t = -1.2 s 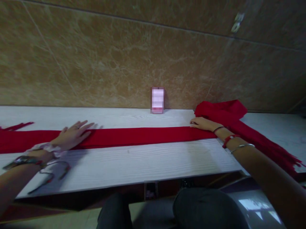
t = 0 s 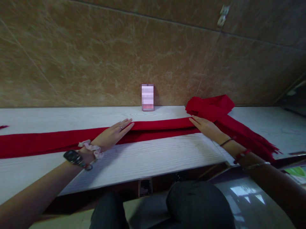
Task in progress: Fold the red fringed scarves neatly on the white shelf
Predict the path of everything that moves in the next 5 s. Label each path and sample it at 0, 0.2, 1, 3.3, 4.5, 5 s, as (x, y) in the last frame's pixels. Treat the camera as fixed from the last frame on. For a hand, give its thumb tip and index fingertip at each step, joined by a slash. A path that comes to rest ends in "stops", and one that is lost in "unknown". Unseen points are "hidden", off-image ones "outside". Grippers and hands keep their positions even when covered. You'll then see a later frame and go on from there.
red fringed scarf: (103, 135) (102, 135) (101, 140) (101, 140) (101, 140) (96, 139)
left hand: (122, 133)/(134, 128) (121, 139)/(136, 135) (117, 146)/(134, 142) (84, 136)/(81, 128) outside (121, 155)/(129, 141)
right hand: (198, 126)/(190, 121) (198, 129)/(188, 125) (203, 134)/(193, 130) (116, 141)/(115, 132) (133, 141)/(130, 134) (170, 131)/(169, 127)

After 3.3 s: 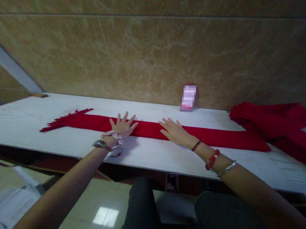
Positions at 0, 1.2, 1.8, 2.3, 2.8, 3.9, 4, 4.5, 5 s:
red fringed scarf: (148, 130) (148, 130) (143, 127) (152, 127) (168, 120) (167, 123) (168, 122) (176, 120) (177, 120)
left hand: (137, 122)/(134, 116) (86, 115)/(82, 113) (165, 145)/(170, 135) unknown
right hand: (161, 132)/(159, 124) (173, 136)/(169, 129) (210, 134)/(207, 130) (232, 137)/(230, 133) (233, 102)/(235, 100) (185, 125)/(184, 123) (189, 121)/(188, 121) (203, 114)/(206, 119) (204, 115)/(206, 117)

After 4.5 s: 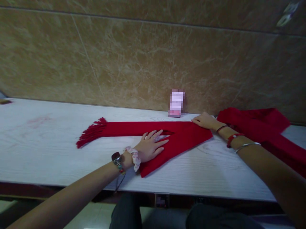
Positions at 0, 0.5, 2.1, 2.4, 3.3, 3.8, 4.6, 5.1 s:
red fringed scarf: (165, 128) (166, 128) hidden (157, 127) (159, 128) (164, 128) (174, 140) (175, 135)
left hand: (163, 149)/(167, 142) (156, 141)/(159, 131) unknown
right hand: (192, 121)/(195, 126) (193, 122)/(196, 123) (151, 135)/(145, 128) (131, 141)/(125, 134) (166, 149)/(162, 147) (171, 145)/(167, 148) (165, 128)/(163, 128) (186, 145)/(184, 142)

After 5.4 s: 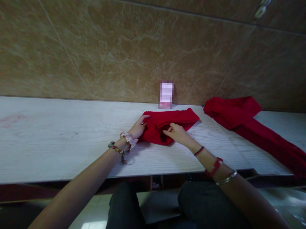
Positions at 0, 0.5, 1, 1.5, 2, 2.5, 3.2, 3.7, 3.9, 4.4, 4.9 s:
red fringed scarf: (164, 125) (165, 125) (169, 128) (172, 134) (169, 132) (166, 134) (161, 129) (163, 127) (162, 129) (164, 131) (162, 126)
left hand: (148, 124)/(151, 117) (148, 120)/(149, 116) (148, 117)/(149, 116) (154, 123)/(155, 121) (152, 119)/(152, 113) (155, 120)/(154, 121) (143, 117)/(139, 108) (156, 126)/(159, 119) (153, 118)/(156, 115) (158, 125)/(160, 120) (151, 127)/(152, 120)
right hand: (163, 132)/(168, 133) (170, 143)/(170, 135) (185, 133)/(182, 130) (197, 139)/(190, 146) (193, 117)/(197, 111) (182, 110)/(182, 109) (180, 111)/(178, 108) (176, 141)/(169, 133) (183, 134)/(175, 132) (183, 138)/(173, 133) (177, 137)/(169, 135)

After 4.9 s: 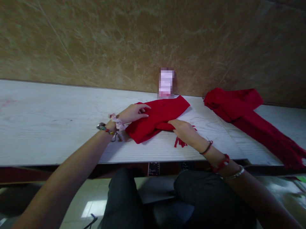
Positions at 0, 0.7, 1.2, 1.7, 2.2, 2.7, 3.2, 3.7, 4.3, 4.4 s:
red fringed scarf: (160, 116) (157, 118) (159, 121) (157, 120) (159, 121) (159, 122) (165, 120) (165, 120) (161, 119) (161, 119)
left hand: (149, 116)/(150, 110) (149, 106)/(150, 104) (142, 107)/(140, 103) (142, 107)/(143, 104) (143, 105)/(142, 100) (146, 126)/(152, 112) (154, 132)/(164, 127) (154, 131)/(165, 128) (147, 136)/(160, 135) (148, 118)/(157, 114)
right hand: (175, 127)/(167, 125) (170, 141)/(161, 135) (181, 113)/(178, 110) (180, 105)/(181, 103) (190, 106)/(195, 100) (167, 126)/(160, 119) (171, 119)/(168, 110) (171, 120)/(169, 111) stops

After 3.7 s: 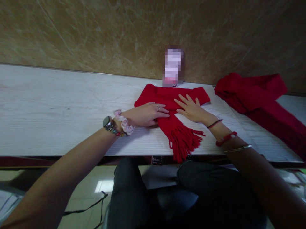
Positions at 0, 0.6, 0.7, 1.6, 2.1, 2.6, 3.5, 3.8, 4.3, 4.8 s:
red fringed scarf: (171, 109) (167, 109) (167, 108) (167, 109) (167, 109) (163, 109) (165, 108) (167, 108) (154, 97) (152, 96)
left hand: (158, 121)/(170, 119) (151, 127)/(166, 127) (152, 107)/(162, 102) (142, 104)/(150, 100) (142, 104)/(151, 104) (141, 98)/(154, 93) (138, 94)/(139, 95) (126, 91)/(126, 92) (93, 91)/(94, 93) (115, 111)/(118, 100)
right hand: (177, 110)/(174, 100) (177, 110)/(174, 100) (176, 111)/(174, 102) (177, 114)/(168, 110) (180, 113)/(172, 112) (171, 105)/(164, 97) (175, 111)/(174, 108) (193, 120)/(194, 118) (212, 109)/(205, 112) (213, 110)/(205, 102)

